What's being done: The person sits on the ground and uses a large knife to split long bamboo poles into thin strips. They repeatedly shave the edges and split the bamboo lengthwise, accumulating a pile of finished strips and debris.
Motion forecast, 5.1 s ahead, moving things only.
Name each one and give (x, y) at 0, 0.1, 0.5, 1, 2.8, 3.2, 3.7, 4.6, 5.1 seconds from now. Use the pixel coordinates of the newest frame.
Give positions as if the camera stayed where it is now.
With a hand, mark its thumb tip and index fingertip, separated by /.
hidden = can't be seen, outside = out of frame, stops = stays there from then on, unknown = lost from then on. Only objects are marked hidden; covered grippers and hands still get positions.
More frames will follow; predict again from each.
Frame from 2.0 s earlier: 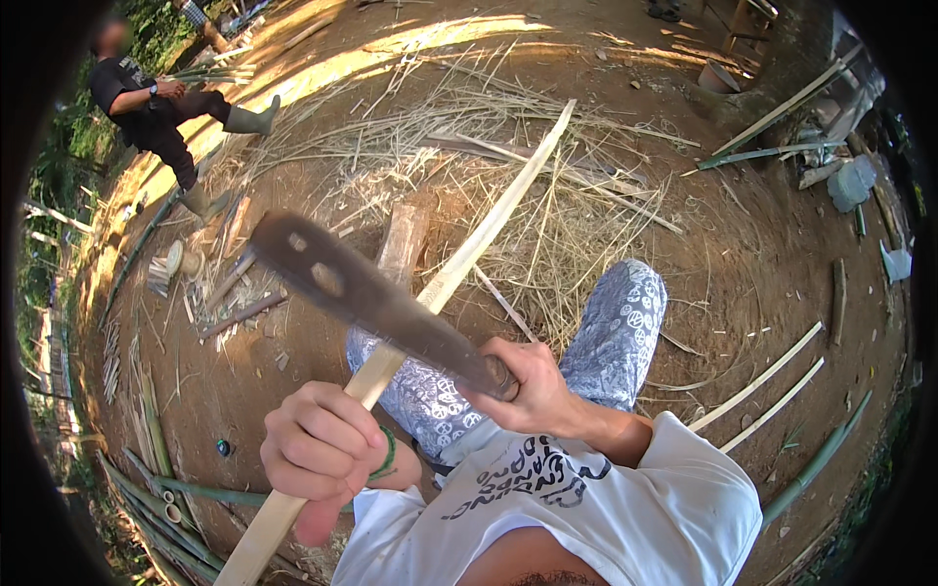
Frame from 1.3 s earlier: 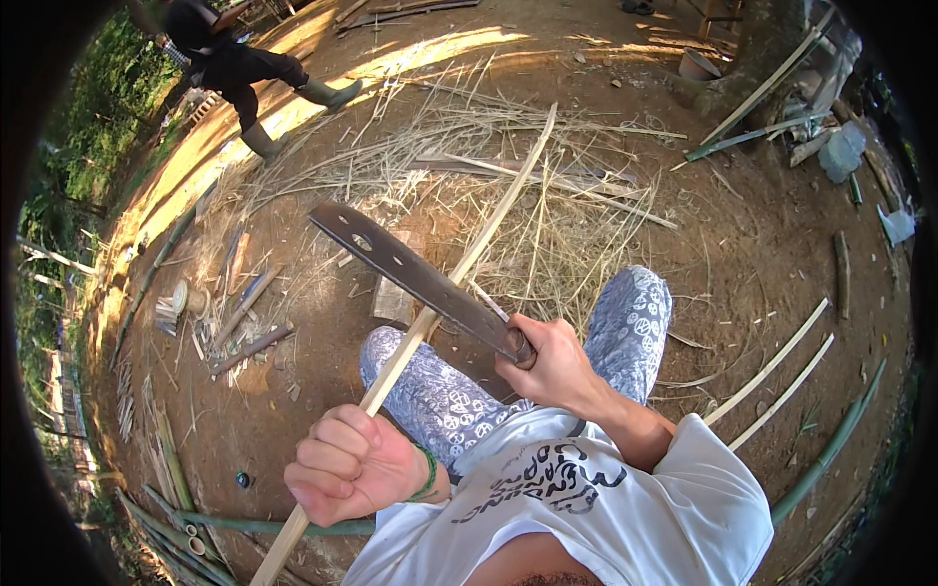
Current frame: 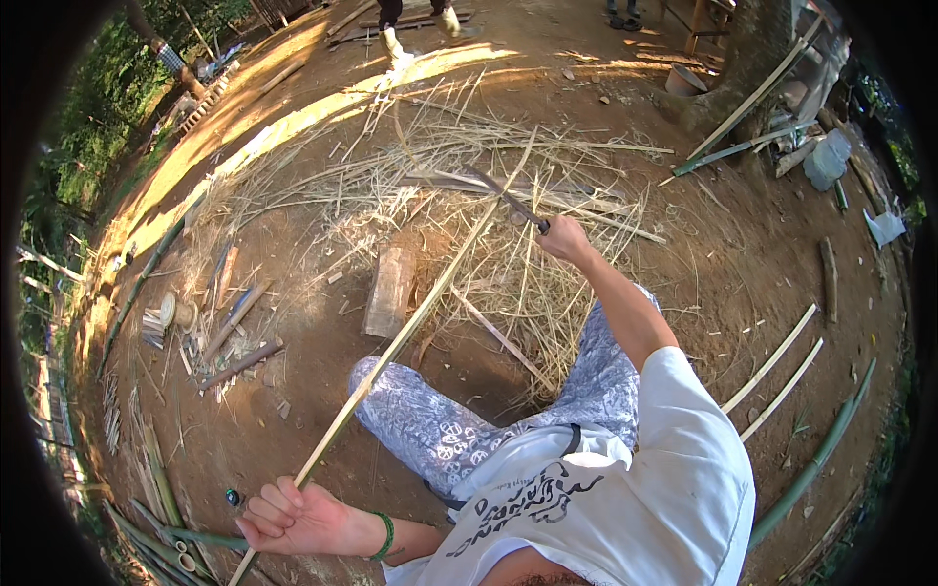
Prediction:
large knife with holes in the blade: (517, 205) (484, 224) (534, 202) (564, 185) (479, 259) (495, 245) (530, 230) (548, 213) (531, 206)
long split bamboo strip: (415, 319) (401, 316) (416, 327) (400, 317) (388, 349) (386, 362) (397, 377) (430, 399) (383, 387)
left hand: (237, 521)/(279, 533) (234, 517)/(274, 530) (228, 531)/(259, 548) (213, 556)/(216, 544) outside/(171, 575) (195, 573)/(196, 566) (213, 579)/(217, 577) outside unknown
right hand: (541, 239)/(547, 239) (525, 263)/(530, 263) (558, 220)/(563, 221) (571, 203)/(579, 200) (516, 285)/(522, 285) (521, 270)/(527, 272) (552, 250)/(558, 248) (557, 235)/(566, 234) (545, 236)/(552, 241)

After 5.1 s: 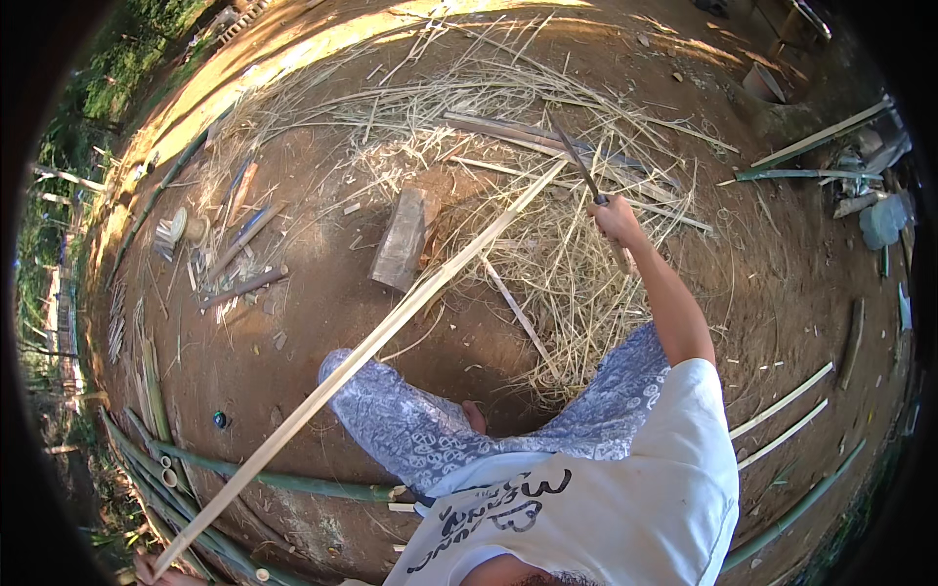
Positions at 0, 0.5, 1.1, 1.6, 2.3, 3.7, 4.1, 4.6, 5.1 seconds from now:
large knife with holes in the blade: (583, 173) (505, 199) (548, 215) (436, 391) (480, 348) (631, 191) (577, 192) (609, 172) (582, 163)
long split bamboo strip: (381, 334) (344, 333) (339, 326) (515, 342) (557, 363) (500, 323) (462, 300) (441, 242) (436, 236)
right hand: (591, 212)/(598, 218) (485, 223)/(484, 223) (552, 304)/(566, 299) (539, 445)/(545, 414) (566, 427)/(579, 408) (629, 224)/(634, 228) (608, 235)/(610, 237) (607, 184)/(609, 195) (569, 187)/(576, 190)

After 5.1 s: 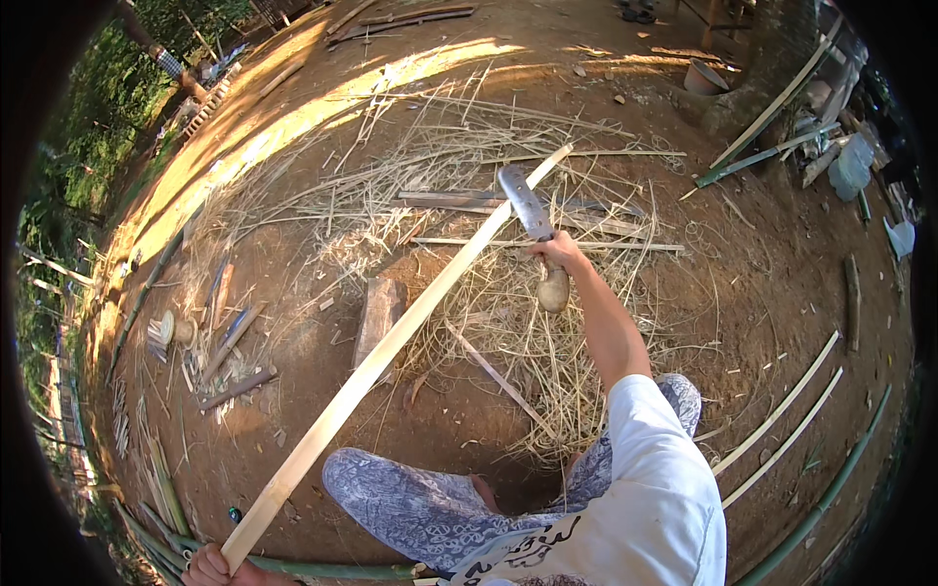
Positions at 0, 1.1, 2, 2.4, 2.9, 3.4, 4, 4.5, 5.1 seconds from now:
large knife with holes in the blade: (535, 223) (524, 228) (502, 265) (504, 259) (471, 295) (488, 272) (412, 365) (430, 333) (481, 288)
long split bamboo strip: (399, 334) (389, 344) (380, 356) (357, 382) (340, 397) (324, 418) (311, 430) (305, 439) (305, 439)
left hand: outside outside (188, 583)/(211, 582) (184, 581)/(211, 576) outside outside outside stops
right hand: (527, 250)/(535, 251) (531, 264)/(534, 260) (517, 289)/(519, 286) (513, 293)/(516, 292) (505, 325)/(505, 316) (492, 326)/(495, 321) (452, 399)/(449, 384) (459, 366)/(462, 355) (489, 331)/(493, 328)

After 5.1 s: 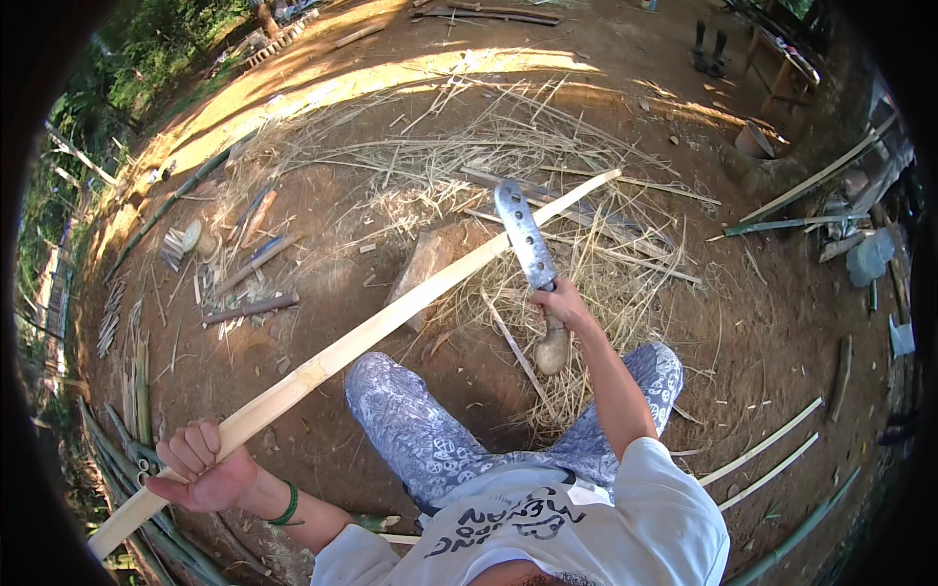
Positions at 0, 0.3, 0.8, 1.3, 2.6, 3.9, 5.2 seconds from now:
large knife with holes in the blade: (533, 258) (529, 253) (529, 253) (505, 263) (377, 387) (608, 234) (520, 281)
long split bamboo strip: (369, 331) (367, 336) (369, 340) (362, 339) (402, 352) (418, 321) (449, 304)
left hand: (145, 482)/(189, 477) (149, 476)/(190, 474) (154, 478)/(197, 477) (155, 468)/(196, 470) (178, 577)/(214, 547) (153, 522)/(192, 506) (159, 525)/(182, 478)
right hand: (532, 296)/(534, 295) (526, 294)/(529, 295) (525, 299)/(530, 299) (508, 318)/(508, 314) (471, 421)/(429, 380) (608, 264)/(610, 242) (535, 343)/(540, 303)

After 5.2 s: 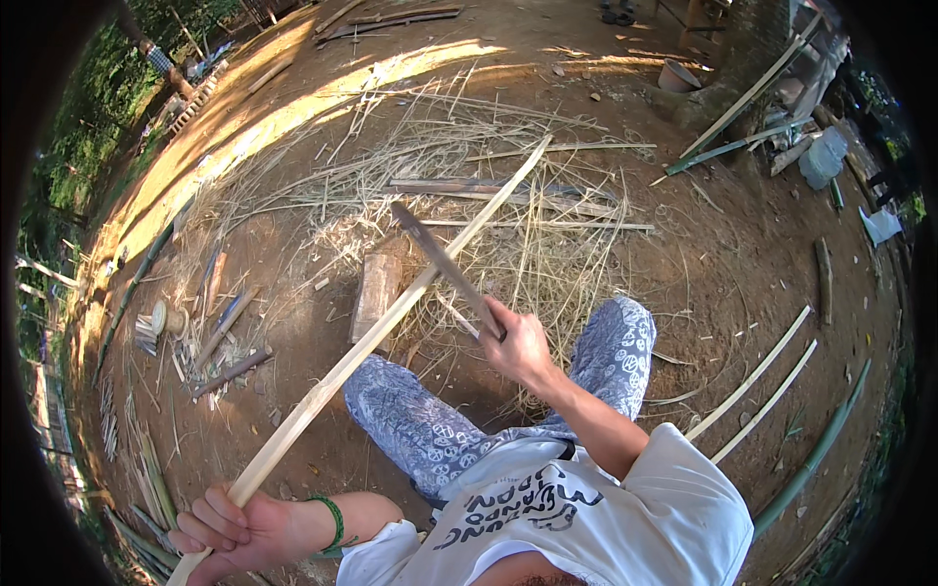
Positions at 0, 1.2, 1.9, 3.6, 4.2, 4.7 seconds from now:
large knife with holes in the blade: (457, 281) (413, 329) (494, 234) (494, 234) (482, 326) (479, 344)
long split bamboo strip: (385, 325) (372, 335) (390, 317) (385, 329) (452, 354) (475, 337)
left hand: outside/(199, 543) (200, 578)/(210, 532) (193, 567)/(203, 520) (211, 553)/(244, 534) (358, 523)/(393, 536) (450, 323)/(464, 346)
right hand: (489, 337)/(483, 297) (463, 378)/(459, 328) (519, 273)/(514, 252) (457, 256)/(469, 253) (458, 347)/(466, 335) (462, 381)/(470, 366)

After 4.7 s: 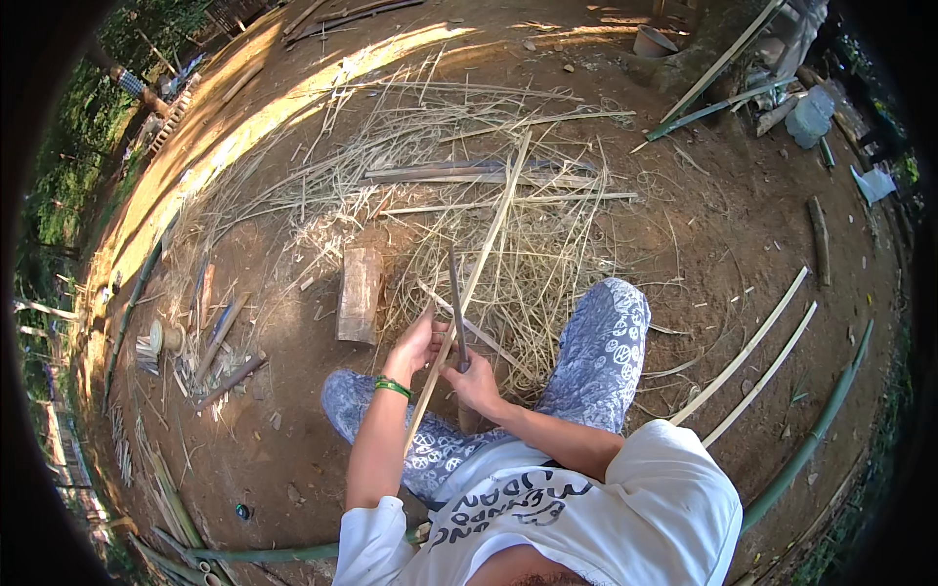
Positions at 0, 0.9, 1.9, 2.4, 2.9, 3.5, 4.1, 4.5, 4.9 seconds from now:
large knife with holes in the blade: (459, 330) (456, 308) (465, 290) (482, 256) (649, 88) (450, 341) (490, 217) (490, 224) (464, 278)
long split bamboo strip: (456, 322) (465, 292) (464, 293) (465, 288) (498, 312) (463, 300) (456, 297) stops
left hand: (430, 310)/(447, 332) (465, 352)/(455, 358) (455, 389)/(449, 396) (428, 440)/(419, 447) (396, 504)/(398, 510) (446, 358)/(461, 379) (440, 380)/(459, 402) (443, 385)/(464, 406) (438, 378)/(461, 402)
right hand: (445, 369)/(452, 352) (517, 290)/(511, 272) (530, 275)/(523, 259) (540, 240)/(533, 226) (663, 123)/(670, 120) (510, 340)/(498, 314) (531, 262)/(525, 243) (530, 269)/(525, 243) (520, 285)/(506, 258)

